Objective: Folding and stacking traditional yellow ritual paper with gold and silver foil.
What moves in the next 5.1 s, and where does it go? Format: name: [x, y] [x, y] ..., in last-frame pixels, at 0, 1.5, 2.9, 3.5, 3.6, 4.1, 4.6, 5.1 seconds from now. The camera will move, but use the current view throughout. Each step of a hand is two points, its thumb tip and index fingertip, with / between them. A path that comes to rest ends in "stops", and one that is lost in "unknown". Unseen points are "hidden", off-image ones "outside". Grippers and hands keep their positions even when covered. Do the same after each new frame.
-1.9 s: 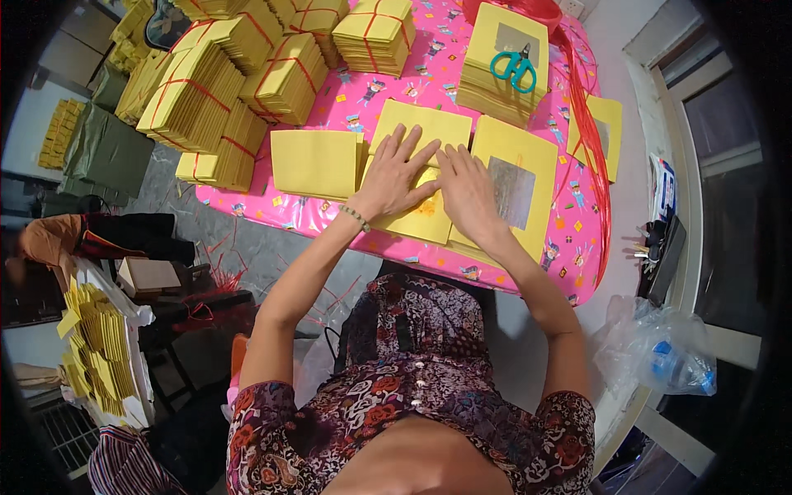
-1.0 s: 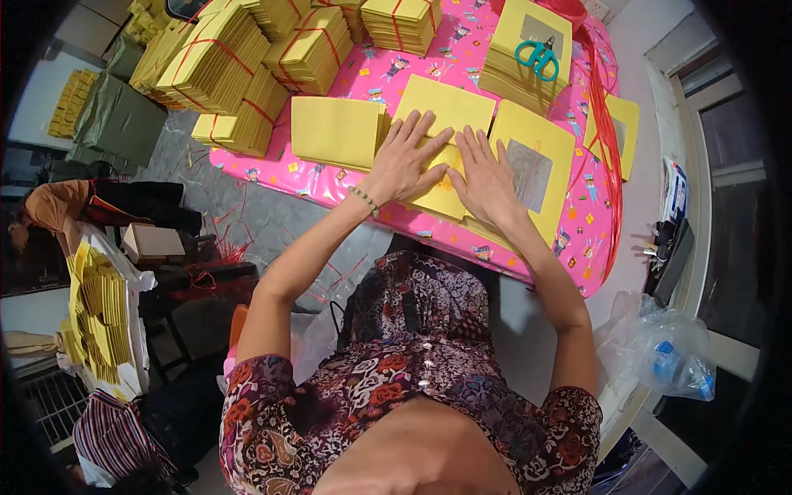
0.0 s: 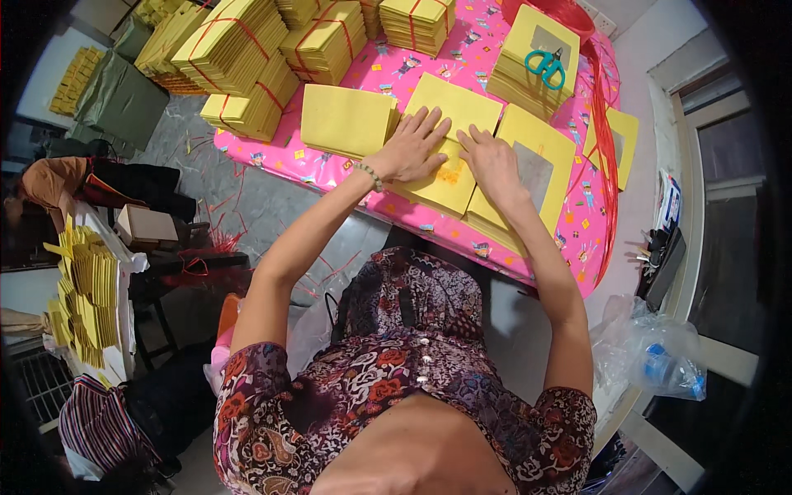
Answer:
yellow ritual paper with gold foil: [453, 111] [337, 122] [356, 126] [347, 118] stops
yellow ritual paper with gold foil: hidden [441, 143] [441, 143] [443, 138] [442, 138] [443, 137] [444, 134] [448, 118]
left hand: [446, 157]/[446, 120] [323, 128]/[306, 124] [341, 134]/[312, 114] [393, 177]/[396, 161] [395, 189]/[400, 164] [392, 182]/[401, 163] [401, 175]/[401, 161] [431, 160]/[437, 129]
right hand: [462, 155]/[463, 134] [376, 121]/[387, 90] [431, 165]/[435, 146] [447, 198]/[450, 191] [447, 193]/[449, 191] [450, 187]/[450, 187] [451, 183]/[452, 181] [475, 119]/[478, 117]

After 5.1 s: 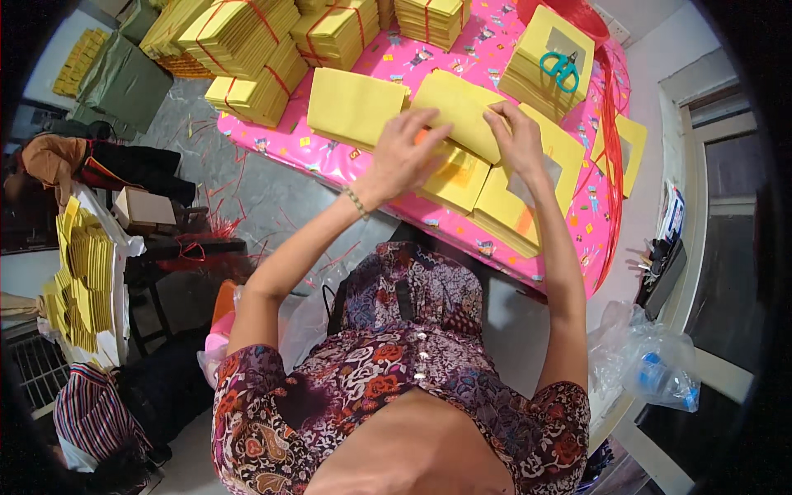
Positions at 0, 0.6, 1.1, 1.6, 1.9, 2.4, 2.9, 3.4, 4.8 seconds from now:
yellow ritual paper with gold foil: [459, 113] [461, 105] [461, 107] [463, 104] [465, 107] [465, 107] [466, 105] [464, 103] [347, 95]
left hand: [439, 154]/[448, 122] [475, 160]/[476, 118] [475, 161]/[477, 120] [472, 163]/[476, 124] [471, 162]/[476, 125] [463, 159]/[462, 117] [460, 156]/[462, 118] [460, 143]/[462, 113] [326, 115]/[322, 108]
right hand: [487, 115]/[489, 113] [484, 90]/[488, 90] [477, 91]/[480, 91] [480, 129]/[485, 113] [477, 162]/[481, 131] unknown

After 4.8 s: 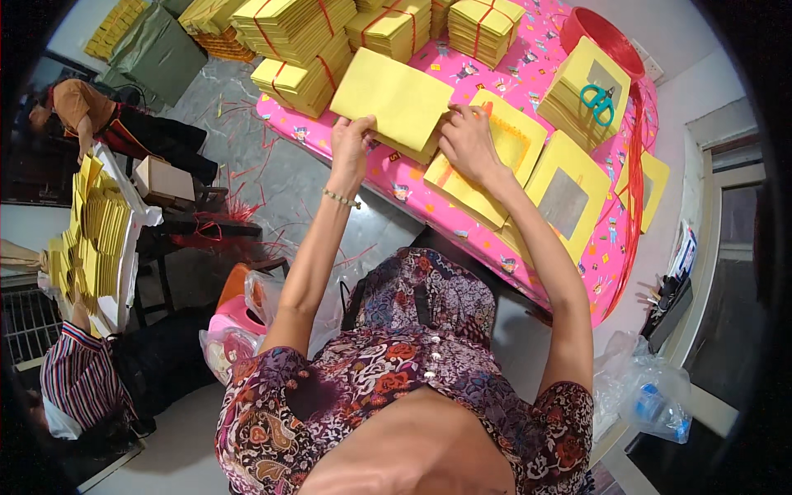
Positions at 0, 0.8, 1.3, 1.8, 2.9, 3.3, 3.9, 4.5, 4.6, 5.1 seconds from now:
yellow ritual paper with gold foil: [391, 98] [407, 115] [398, 117] [402, 116] [397, 115] [396, 116] [399, 107] stops
left hand: [368, 115]/[365, 107] [394, 131]/[388, 123] [394, 129]/[383, 120] [387, 126]/[354, 104] [390, 141]/[367, 106] [394, 132]/[386, 100] [415, 121]/[408, 99] [417, 119]/[418, 93] [417, 118]/[418, 92] [442, 194]/[452, 165]
right hand: [441, 137]/[442, 132] [458, 120]/[459, 103] [414, 139]/[418, 114] [415, 158]/[416, 114] [422, 166]/[411, 103] [409, 169]/[405, 104] [477, 200]/[483, 176] [477, 212]/[484, 194] [477, 211]/[483, 196] [483, 197]/[485, 197]

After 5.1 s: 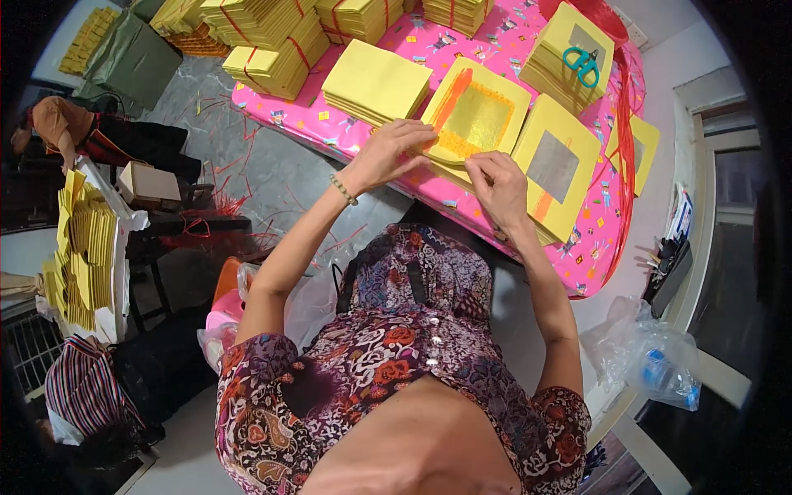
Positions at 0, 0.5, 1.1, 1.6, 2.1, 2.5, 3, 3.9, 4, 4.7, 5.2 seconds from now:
yellow ritual paper with gold foil: [476, 115] [477, 115] [479, 116] [478, 114] [482, 103] [481, 92] [480, 92] [480, 92] [477, 91] [483, 90] [485, 92]
left hand: [428, 165]/[436, 135] [421, 154]/[434, 134] [430, 162]/[434, 136] [432, 152]/[436, 137] [447, 127]/[460, 100] [491, 142]/[496, 100] [490, 140]/[495, 100] [481, 138]/[489, 108] [476, 138]/[485, 108] [476, 135]/[489, 107] [472, 132]/[485, 110]

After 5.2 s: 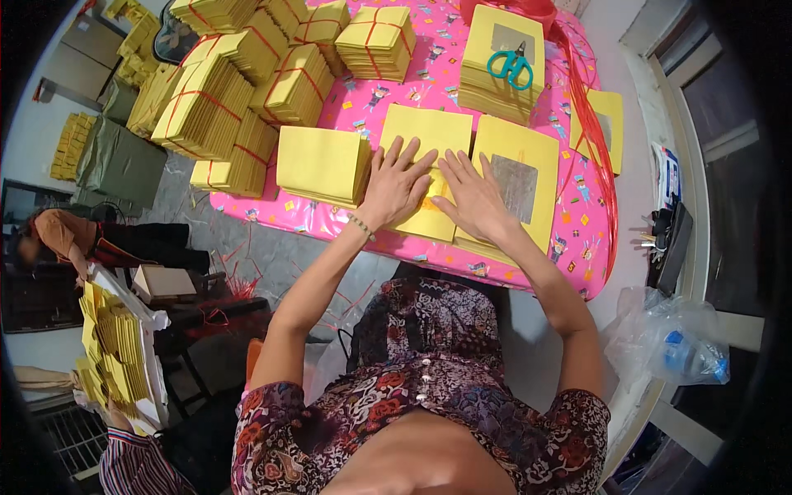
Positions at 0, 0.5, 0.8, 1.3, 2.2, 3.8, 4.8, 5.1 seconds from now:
yellow ritual paper with gold foil: [426, 136] [428, 134] [429, 132] [430, 133] [423, 127] [332, 162] stops
left hand: [426, 179]/[433, 152] [427, 182]/[435, 154] [426, 182]/[423, 147] [424, 180]/[415, 146] [422, 143]/[423, 144] [308, 165]/[296, 164] [312, 167]/[307, 155] [302, 163]/[300, 152]
right hand: [433, 201]/[445, 159] [426, 202]/[443, 160] [429, 200]/[444, 159] [443, 176]/[447, 170] [441, 166]/[448, 163] [356, 138]/[363, 135] [350, 188]/[354, 169] [405, 207]/[406, 188]

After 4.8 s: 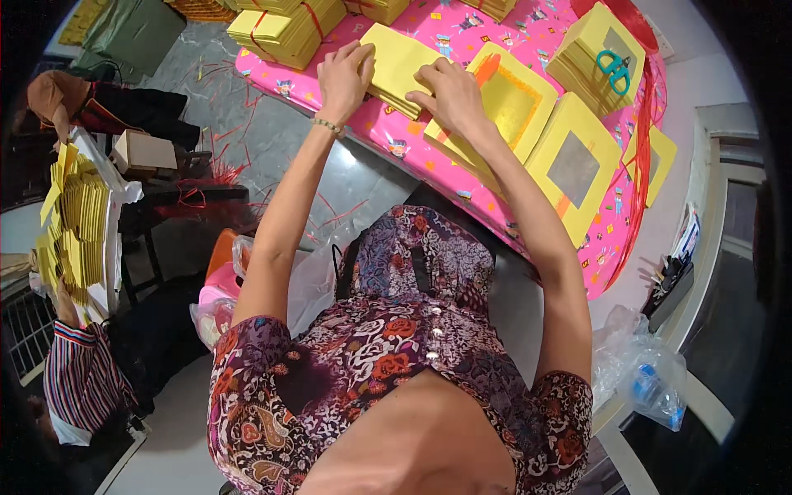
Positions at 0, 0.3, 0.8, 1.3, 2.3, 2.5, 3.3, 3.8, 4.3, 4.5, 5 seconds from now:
yellow ritual paper with gold foil: [497, 110] [497, 110] [497, 110] [496, 107] [504, 104] [506, 104] [511, 82] [508, 82] [507, 81] [506, 81] [517, 78]
left hand: [371, 59]/[371, 45] [364, 50]/[364, 39] [399, 100]/[401, 84] [437, 144]/[430, 112] [448, 145]/[458, 115] [450, 141]/[465, 129] [510, 141]/[528, 99] [514, 132]/[526, 92] [515, 132]/[525, 90] [514, 132]/[524, 91] [505, 127]/[516, 92]
right hand: [410, 95]/[421, 78] [469, 137]/[475, 119] [486, 168]/[492, 156] [494, 156]/[493, 154] [495, 155]/[493, 154] [491, 158]/[493, 153] [538, 86]/[544, 81] [525, 69]/[531, 65] [514, 66]/[516, 65] [513, 68]/[513, 65] [513, 123]/[522, 105]

